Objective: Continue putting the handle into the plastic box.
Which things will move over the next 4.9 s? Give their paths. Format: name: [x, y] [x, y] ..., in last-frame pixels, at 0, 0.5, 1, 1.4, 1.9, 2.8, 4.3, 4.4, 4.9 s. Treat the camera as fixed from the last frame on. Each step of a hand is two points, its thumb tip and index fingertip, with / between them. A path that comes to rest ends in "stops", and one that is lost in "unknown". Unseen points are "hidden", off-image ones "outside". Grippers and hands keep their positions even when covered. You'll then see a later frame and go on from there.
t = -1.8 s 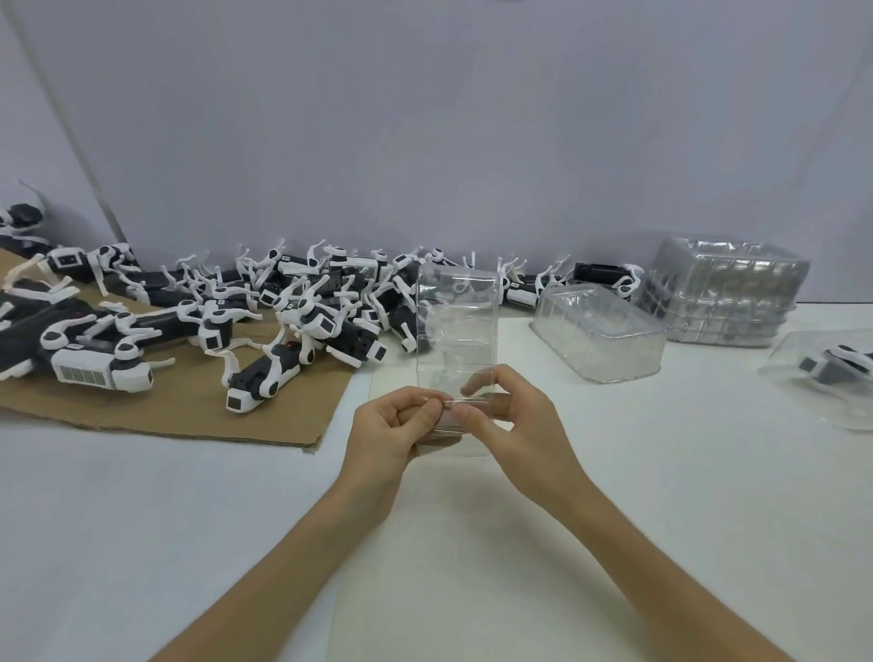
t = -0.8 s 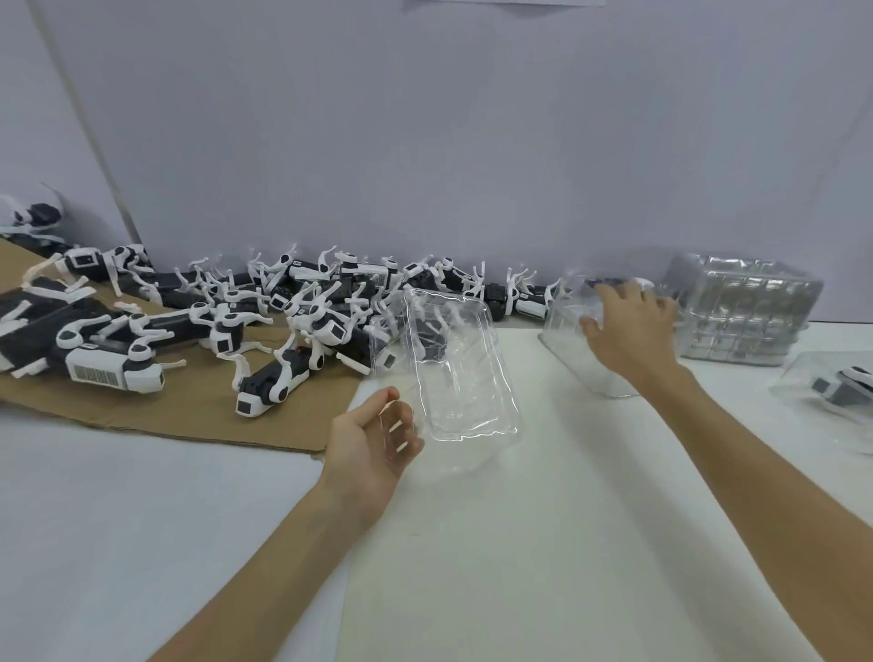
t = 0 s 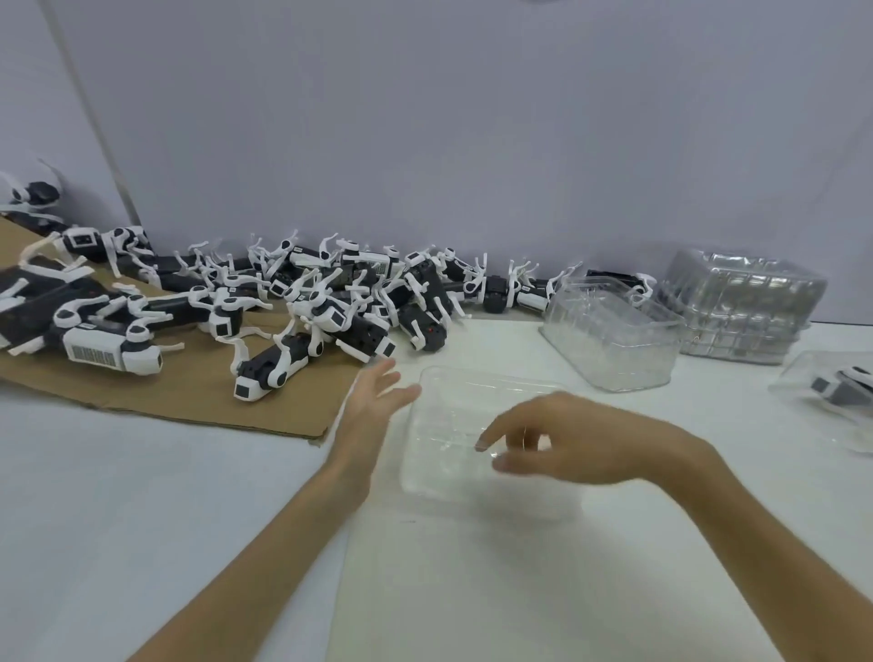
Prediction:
clear plastic tray: [491, 444] [476, 461] [476, 461] [476, 461] [489, 471] [498, 461] [809, 423] stops
black and white robot dog handle: [419, 322] [420, 321] [473, 304] [502, 399] [492, 433] [496, 431] [800, 400] stops
left hand: [422, 386]/[406, 358] [416, 421]/[434, 377] [429, 402]/[436, 371] [431, 382]/[438, 371] [426, 403]/[454, 390] [434, 393]/[454, 383] [370, 385]/[392, 381] [371, 385]/[395, 383] [374, 386]/[399, 385]
right hand: [492, 457]/[473, 451] [417, 323]/[434, 332] [509, 306]/[501, 295] [536, 416]/[522, 388] [560, 420]/[503, 408] [466, 469]/[451, 413] [664, 380]/[684, 368] [652, 364]/[674, 337] [621, 316]/[612, 315]

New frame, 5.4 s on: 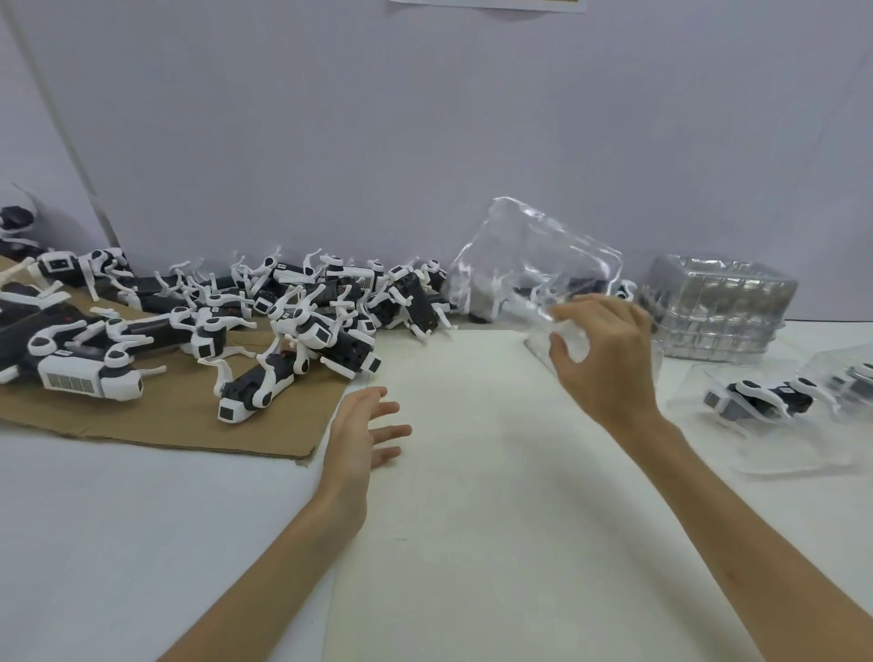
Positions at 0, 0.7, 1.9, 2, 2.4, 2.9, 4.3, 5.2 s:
clear plastic tray: [535, 270] [455, 374] [455, 450] [455, 450] [455, 450] [455, 450] [455, 450] [466, 487]
black and white robot dog handle: [307, 328] [307, 328] [308, 326] [308, 324] [422, 307] [543, 293] [542, 330] [470, 422]
black and white robot dog handle: [348, 352] [348, 352] [348, 352] [348, 352] [385, 347] [450, 408] [366, 381] [366, 381]
left hand: [374, 391]/[389, 389] [399, 385]/[361, 345] [325, 355]/[329, 355] [323, 350]/[329, 355] [386, 306]/[387, 308] [486, 306]/[486, 309] [440, 459]/[457, 413] [391, 414]/[431, 408]
right hand: [559, 337]/[552, 313] [515, 411]/[494, 389] [548, 375]/[528, 392] [550, 376]/[530, 391] [553, 367]/[540, 363] [549, 349]/[573, 316] [598, 330]/[574, 333] [507, 379]/[507, 400]

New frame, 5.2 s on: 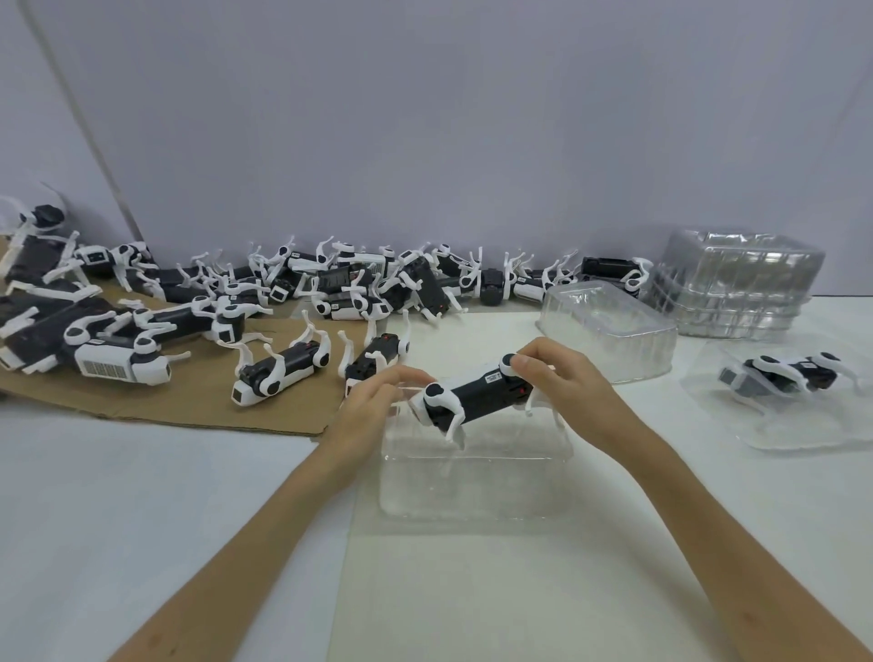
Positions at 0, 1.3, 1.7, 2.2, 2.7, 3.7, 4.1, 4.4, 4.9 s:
clear plastic tray: [473, 461] [474, 458] [468, 458] [472, 458] [476, 453] [466, 403] [460, 407] [459, 432] [543, 420]
black and white robot dog handle: [475, 397] [475, 410] [466, 409] [469, 417] [470, 409] [464, 389] [459, 396] [452, 410] [537, 399]
left hand: [399, 392]/[438, 385] [424, 401]/[436, 389] [418, 385]/[436, 379] [432, 392]/[434, 385] [421, 384]/[427, 380] [441, 389]/[413, 366] [433, 381]/[403, 347] [402, 382]/[398, 365] [439, 406]/[457, 400]
right hand: [511, 355]/[513, 376] [510, 373]/[493, 380] [494, 394]/[492, 396] [496, 388]/[496, 399] [498, 385]/[504, 400] [505, 376]/[511, 317] [498, 382]/[513, 332] [474, 410]/[454, 399] [471, 404]/[461, 370]

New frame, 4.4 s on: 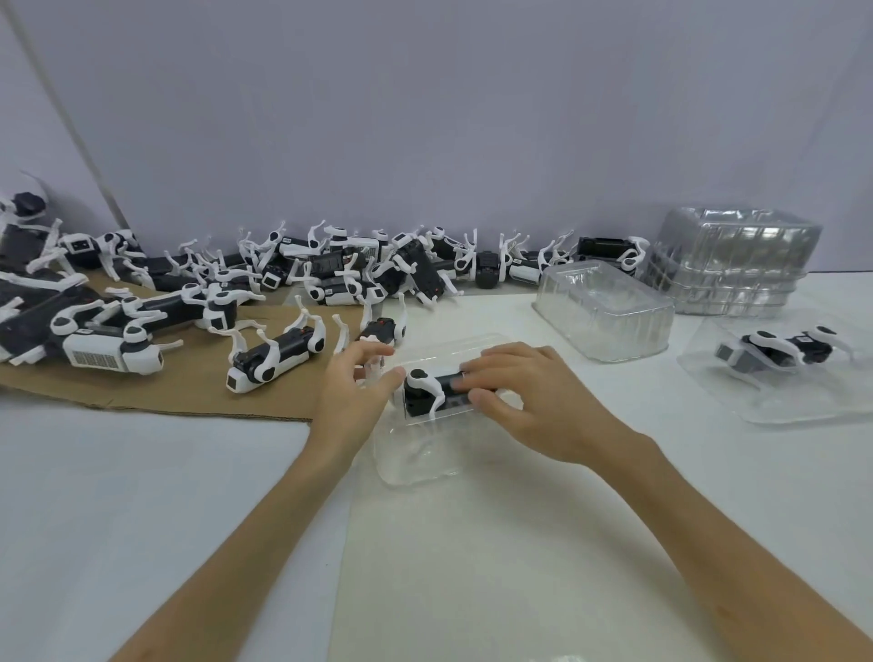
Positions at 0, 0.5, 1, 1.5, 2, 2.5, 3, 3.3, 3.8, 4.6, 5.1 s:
clear plastic tray: [457, 412] [542, 398] [672, 393] [830, 372] outside stops
black and white robot dog handle: [450, 390] [535, 377] [671, 368] [827, 346] outside stops
clear plastic tray: [603, 311] [603, 311] [603, 311] [603, 311] [601, 308] [536, 310] [446, 316] [447, 317] [449, 319] [443, 323] [463, 327]
left hand: [399, 364]/[394, 347] [436, 388]/[455, 381] [428, 389]/[450, 391] [430, 393]/[452, 396] [431, 396]/[451, 401] [431, 386]/[448, 391] [424, 360]/[442, 354] [426, 362]/[448, 356] [418, 362]/[445, 358] [452, 371]/[452, 373] [457, 375]/[462, 380]
right hand: [472, 390]/[452, 380] [469, 384]/[458, 351] [540, 398]/[538, 334] [692, 344]/[711, 334] [584, 319]/[605, 284] [550, 310]/[545, 288] [473, 370]/[482, 340] [476, 371]/[485, 341] [479, 371]/[488, 342] [453, 387]/[488, 321] [467, 380]/[502, 309]

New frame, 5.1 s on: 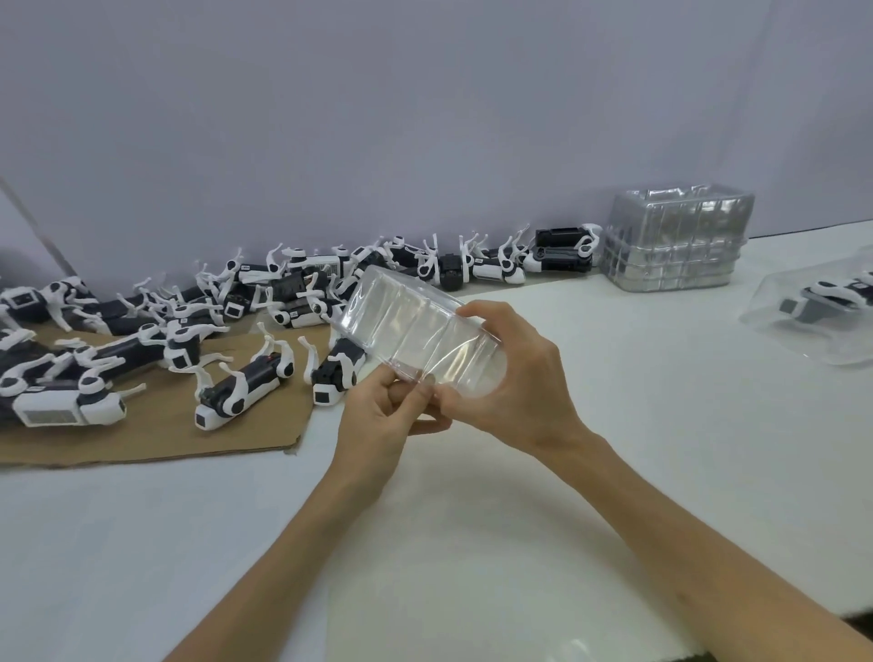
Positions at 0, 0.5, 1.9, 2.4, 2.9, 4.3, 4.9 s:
clear plastic tray: [420, 334] [431, 337] [408, 353] [412, 347] [420, 373] [449, 383] [468, 388]
clear plastic tray: hidden hidden [418, 344] [419, 340] [592, 215] [576, 282] [576, 282]
left hand: [425, 382]/[431, 386] [434, 389]/[437, 390] [414, 387]/[436, 380] [422, 389]/[430, 406] [375, 366]/[389, 372] [400, 390]/[364, 370] [325, 374]/[326, 380]
right hand: [434, 386]/[460, 311] [439, 382]/[473, 311] [433, 408]/[450, 368] [428, 392]/[431, 367] [579, 278]/[593, 248] [503, 397]/[470, 385] [492, 393]/[493, 396]

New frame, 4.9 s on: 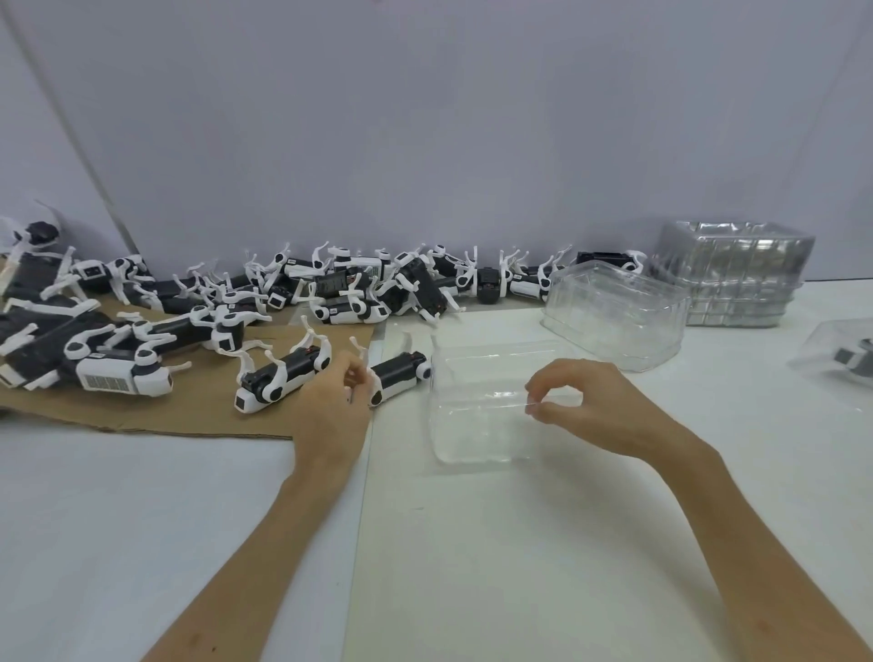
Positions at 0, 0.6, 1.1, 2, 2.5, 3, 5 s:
black and white robot dog handle: [393, 374] [449, 322] [517, 345] [484, 378] [690, 375] [793, 347] hidden
clear plastic tray: [502, 403] [500, 418] [508, 414] [488, 396] [687, 396] [799, 365] hidden
clear plastic tray: [614, 325] [614, 325] [614, 325] [614, 325] [614, 325] [595, 275] [497, 308]
clear plastic tray: [617, 310] [617, 310] [617, 310] [617, 310] [617, 310] [606, 308] [322, 399]
left hand: [362, 373]/[363, 379] [414, 342]/[417, 333] [449, 398]/[441, 354] [446, 383]/[447, 353] [434, 400]/[447, 363] [451, 409]/[462, 390] [278, 415]/[284, 416]
right hand: [526, 411]/[527, 414] [464, 371]/[474, 292] [532, 348]/[505, 328] [467, 406]/[460, 363] [633, 408]/[607, 357] [604, 307]/[610, 296] [508, 412]/[474, 385]

